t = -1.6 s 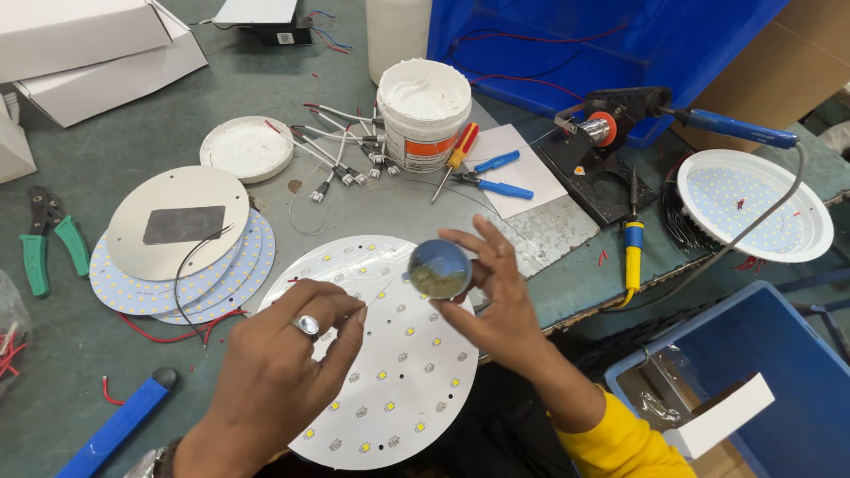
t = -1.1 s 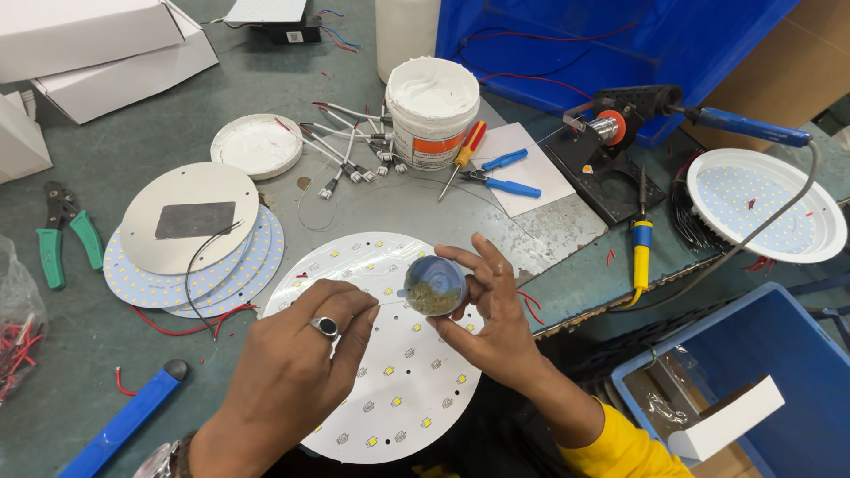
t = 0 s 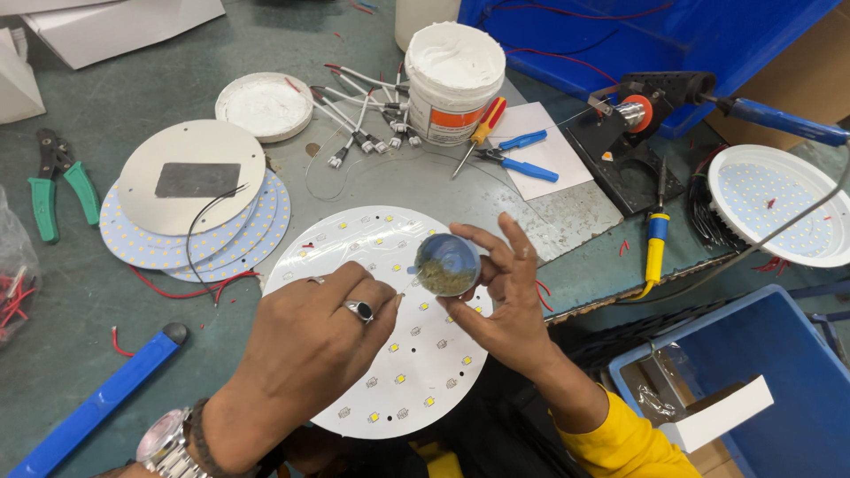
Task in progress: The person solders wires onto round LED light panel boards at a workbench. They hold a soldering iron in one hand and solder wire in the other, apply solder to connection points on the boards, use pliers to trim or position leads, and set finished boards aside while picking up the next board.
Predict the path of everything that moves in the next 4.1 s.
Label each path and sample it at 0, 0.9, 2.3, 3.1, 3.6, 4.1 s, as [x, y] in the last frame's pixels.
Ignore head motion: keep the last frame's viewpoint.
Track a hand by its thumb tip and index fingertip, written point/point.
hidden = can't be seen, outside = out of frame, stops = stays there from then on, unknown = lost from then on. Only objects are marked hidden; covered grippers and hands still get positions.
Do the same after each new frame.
small blue flux cup: [448, 264] [448, 276] [445, 284] [457, 295] stops
left hand: [395, 305]/[375, 306] [399, 327]/[395, 320] [393, 285]/[391, 298] [387, 282]/[385, 293] [388, 287]/[388, 294] [392, 305]/[390, 311]
right hand: [444, 301]/[501, 215] [445, 307]/[516, 230] [449, 319]/[514, 215] [460, 330]/[524, 218] [461, 332]/[518, 216] [462, 337]/[507, 210]

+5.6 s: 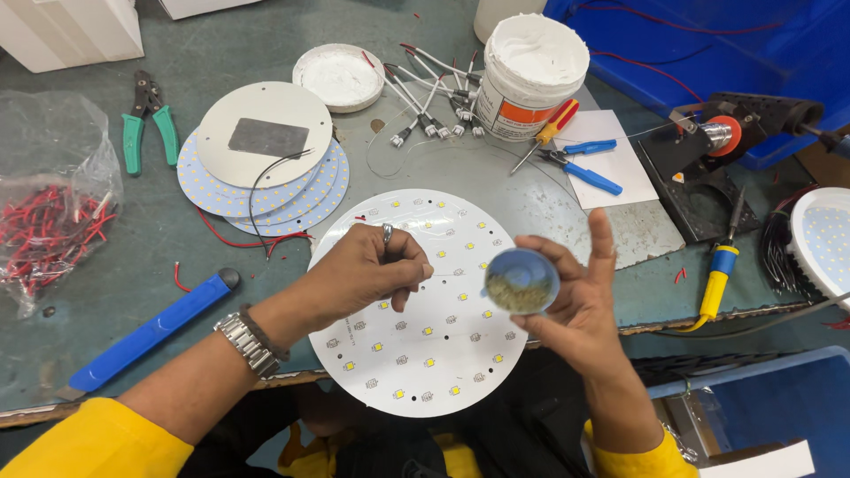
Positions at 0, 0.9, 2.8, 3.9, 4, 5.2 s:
small blue flux cup: [521, 281] [557, 224] stops
short piece of solder wire: [448, 275] [360, 294] hidden hidden hidden hidden
left hand: [425, 272]/[423, 281] [334, 298]/[329, 290] [252, 194]/[246, 186] [67, 147]/[72, 148] [38, 175]/[43, 169] [127, 151]/[124, 151]
right hand: [521, 316]/[599, 212] [620, 248]/[638, 202] unknown

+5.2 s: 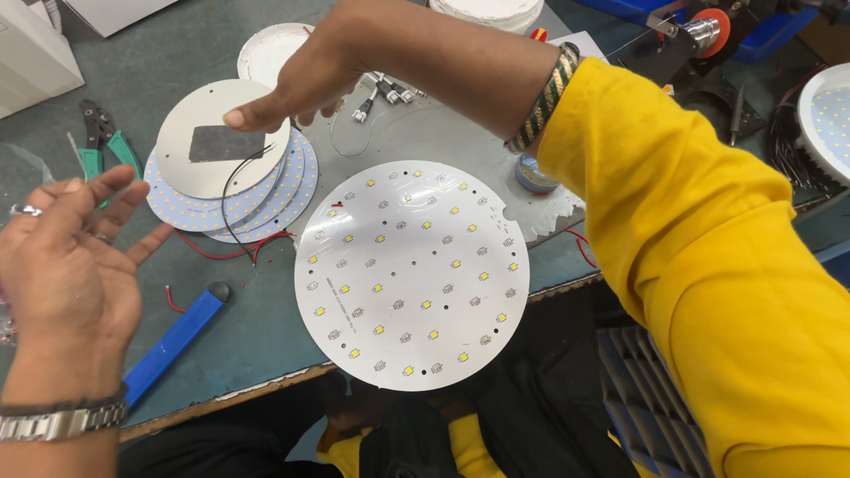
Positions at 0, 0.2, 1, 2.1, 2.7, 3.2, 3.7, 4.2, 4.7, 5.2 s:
short piece of solder wire: hidden hidden hidden hidden hidden [290, 233] [317, 257] [316, 274] [315, 291] [357, 293]
left hand: [82, 188]/[79, 188] [78, 179]/[81, 182] [121, 210]/[120, 214] [198, 203]/[203, 209] [212, 209]/[202, 214] [259, 241]/[251, 239] [291, 264]/[278, 258] [291, 286]/[284, 275] [290, 293]/[284, 289] [328, 295]/[320, 292]
right hand: [237, 126]/[285, 126] [242, 151]/[282, 134] [471, 67]/[523, 67] [581, 196]/[606, 192] outside [631, 106]/outside [674, 87]/outside [511, 168]/outside [547, 154]/[572, 75] [751, 146]/[716, 175]

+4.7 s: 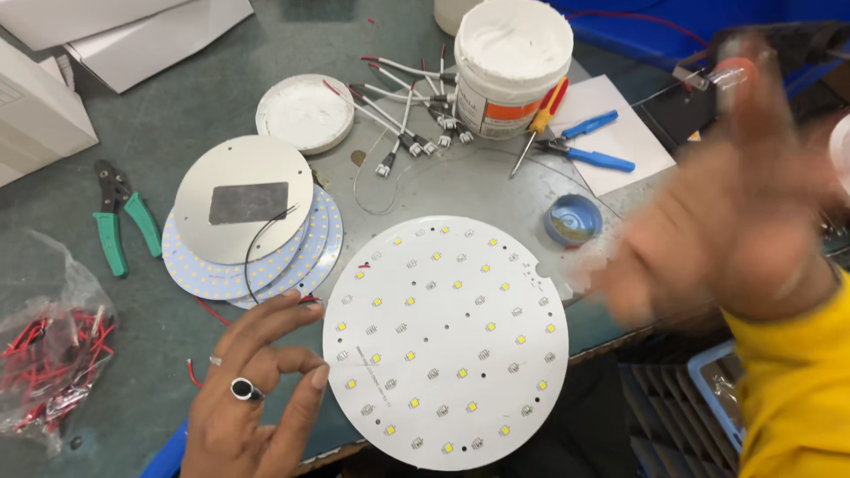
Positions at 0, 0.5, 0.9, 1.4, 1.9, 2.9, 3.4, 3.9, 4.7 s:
blue-handled soldering iron: outside outside outside outside outside [777, 243] [826, 299] [759, 304] [758, 301]
short piece of solder wire: [348, 365] [391, 365] [403, 365] [403, 366] [411, 376] [434, 384] [431, 385] [434, 385] hidden
left hand: [322, 369]/[315, 365] [362, 370]/[354, 367] [374, 370]/[367, 362] [373, 382]/[367, 371] [385, 391]/[380, 381] [405, 401]/[400, 399] [402, 401]/[400, 396] [403, 400]/[401, 390] [630, 457]/[722, 466]
right hand: [606, 240]/[630, 159] [791, 201]/[751, 225] outside outside outside [755, 215]/[724, 183] [721, 263]/[748, 243] [680, 283]/[697, 275] [672, 286]/[686, 279]

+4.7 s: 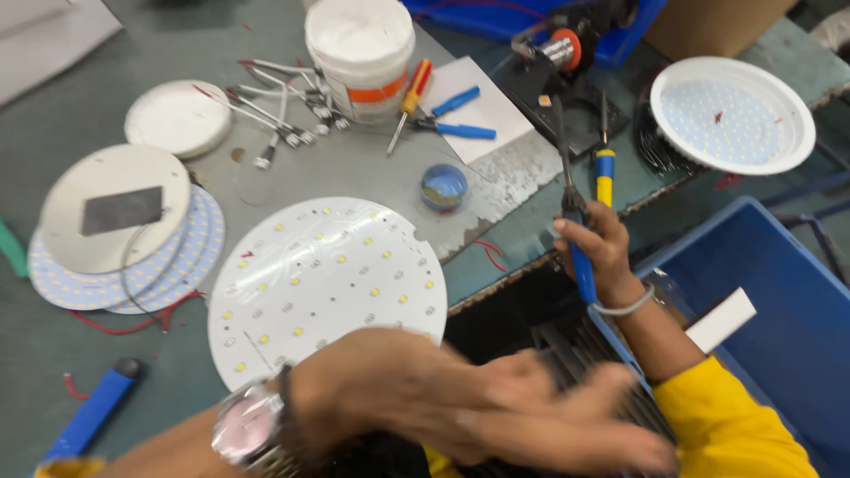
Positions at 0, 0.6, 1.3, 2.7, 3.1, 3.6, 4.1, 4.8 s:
blue-handled soldering iron: [575, 226] [553, 209] [564, 214] [451, 240] [468, 218] [456, 225] [546, 187] [577, 184]
short piece of solder wire: hidden hidden hidden [315, 370] hidden hidden hidden [293, 405]
large white round LED board: [328, 308] [328, 308] [328, 308] [355, 297] [336, 301] [348, 295] [333, 310] [327, 312]
left hand: [483, 376]/[545, 363] [544, 321]/[647, 362] [445, 364]/[451, 346] [300, 373]/[292, 369] [247, 366]/[240, 358] [276, 371]/[272, 356] [267, 426]/[252, 424] [284, 422]/[277, 419]
right hand: [555, 238]/[558, 228] [527, 212]/[541, 200] [534, 244]/[552, 216] [462, 264]/[465, 224] [484, 244]/[487, 199] [475, 241]/[472, 205] [590, 173]/[545, 176] [598, 163]/[580, 174]

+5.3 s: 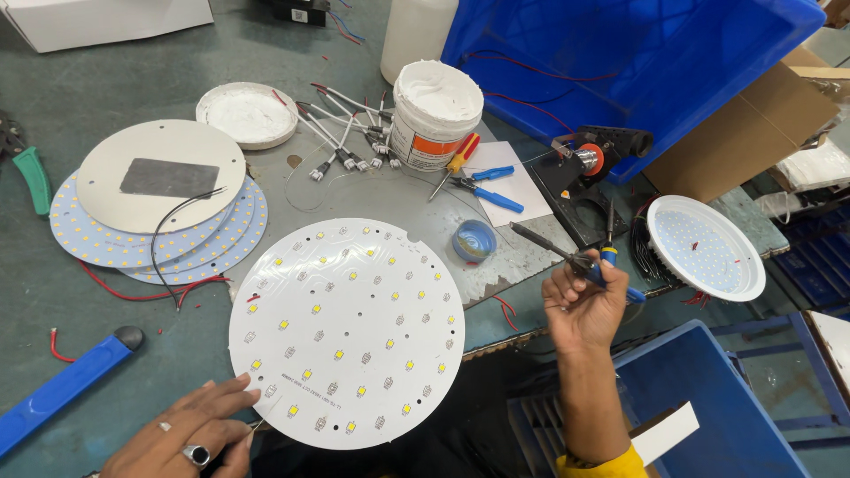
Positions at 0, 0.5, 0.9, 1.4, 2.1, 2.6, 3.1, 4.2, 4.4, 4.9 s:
blue-handled soldering iron: [594, 270] [644, 278] [647, 280] [610, 298] [594, 289] [608, 287] [615, 284] [595, 280] [611, 283] [617, 281]
short piece of solder wire: [258, 424] [253, 426] [235, 427] [215, 444] [219, 436] hidden hidden hidden hidden hidden
left hand: [245, 436]/[238, 434] [241, 438]/[230, 437] [225, 444]/[207, 441] [180, 476]/[192, 453] [187, 472]/[193, 449] [227, 431]/[238, 397] [523, 357]/[544, 322] [224, 122]/[215, 54] [486, 374]/[527, 323] [273, 181]/[258, 180]
right hand: [607, 264]/[593, 258] [653, 276]/[652, 266] [656, 281]/[655, 265] [609, 296]/[614, 290] [590, 287]/[596, 283] [614, 284]/[615, 276] [630, 283]/[622, 281] [612, 284]/[602, 278] [625, 283]/[613, 280] [633, 288]/[622, 282]

